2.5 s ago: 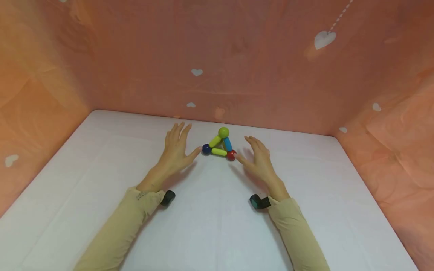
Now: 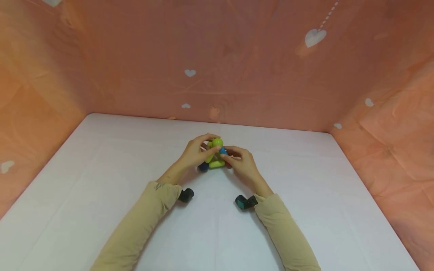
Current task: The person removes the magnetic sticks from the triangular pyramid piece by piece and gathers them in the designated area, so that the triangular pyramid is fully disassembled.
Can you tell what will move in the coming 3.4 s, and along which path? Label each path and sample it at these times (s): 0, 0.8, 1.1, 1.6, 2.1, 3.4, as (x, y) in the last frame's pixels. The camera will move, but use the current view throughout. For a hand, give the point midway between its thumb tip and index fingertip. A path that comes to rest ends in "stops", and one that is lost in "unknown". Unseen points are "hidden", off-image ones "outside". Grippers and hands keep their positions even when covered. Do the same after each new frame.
green magnetic ball: (217, 143) (213, 144) (210, 143) (204, 142) (199, 143) (190, 147)
lime green magnetic stick: (210, 156) (209, 158) (207, 157) (205, 157) (202, 157) (198, 159)
left hand: (217, 142) (213, 144) (209, 143) (203, 142) (197, 142) (188, 146)
right hand: (218, 152) (220, 154) (219, 154) (225, 152) (231, 152) (239, 153)

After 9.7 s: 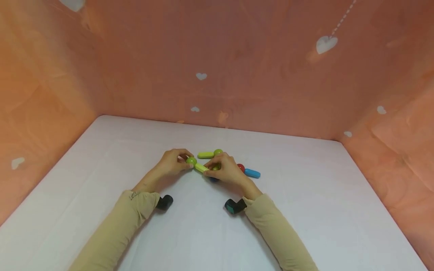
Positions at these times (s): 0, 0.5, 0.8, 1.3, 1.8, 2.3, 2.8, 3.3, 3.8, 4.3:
magnetic stick-and-ball pyramid structure: (220, 166) (231, 168) stops
green magnetic ball: (191, 162) (191, 161) (191, 161) (192, 157) (191, 143) (194, 138) stops
lime green magnetic stick: (205, 155) (217, 157) stops
lime green magnetic stick: (202, 169) (214, 172) stops
left hand: (189, 161) (190, 161) (189, 161) (190, 157) (188, 142) (191, 136) (190, 137) (190, 137) (187, 140) (186, 144)
right hand: (201, 171) (213, 175) (215, 175) (215, 175) (215, 173) (216, 172) (216, 173) (216, 173) (219, 166) (227, 153)

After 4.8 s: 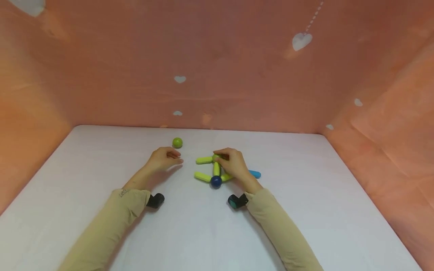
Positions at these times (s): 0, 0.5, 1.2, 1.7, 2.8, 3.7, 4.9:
lime green magnetic stick: (204, 160) (204, 158) (204, 159) (204, 160) (183, 164) (162, 160) (162, 161)
left hand: (177, 158) (194, 159) (197, 159) (197, 162) (176, 165) (155, 159) (152, 161)

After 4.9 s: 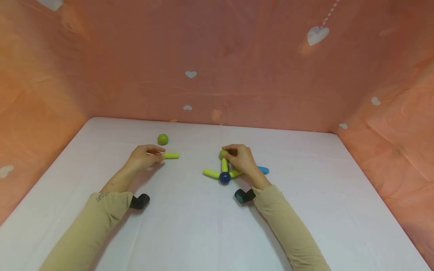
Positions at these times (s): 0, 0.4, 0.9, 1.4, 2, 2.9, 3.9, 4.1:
magnetic stick-and-ball pyramid structure: (229, 168) (229, 168) (229, 168) (230, 167) (231, 162) (233, 160) stops
lime green magnetic stick: (212, 173) (212, 173) (212, 173) (211, 173) (206, 170) (203, 173) (174, 165) (171, 163)
left hand: (162, 155) (180, 164) (196, 169) (205, 171) (201, 171) (197, 172) (168, 164) (164, 163)
right hand: (220, 151) (220, 151) (219, 164) (219, 175) (214, 168) (216, 166) stops

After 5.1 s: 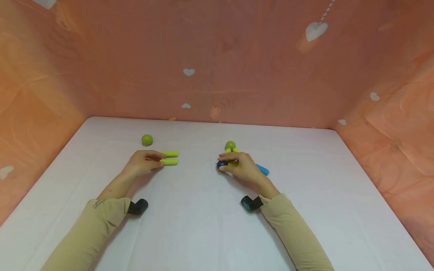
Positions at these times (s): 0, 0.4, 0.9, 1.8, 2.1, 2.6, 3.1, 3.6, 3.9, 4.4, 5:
magnetic stick-and-ball pyramid structure: (233, 158) (233, 159) (230, 166) (226, 171) stops
left hand: (161, 160) (160, 157) (174, 155) (204, 157) (210, 157) (214, 156) (214, 158) (213, 159) (212, 159) (207, 164) (203, 166)
right hand: (216, 164) (216, 165) (216, 177) (218, 177) (225, 164) (227, 164) (226, 165) (226, 163) (225, 162) (229, 161) (231, 157)

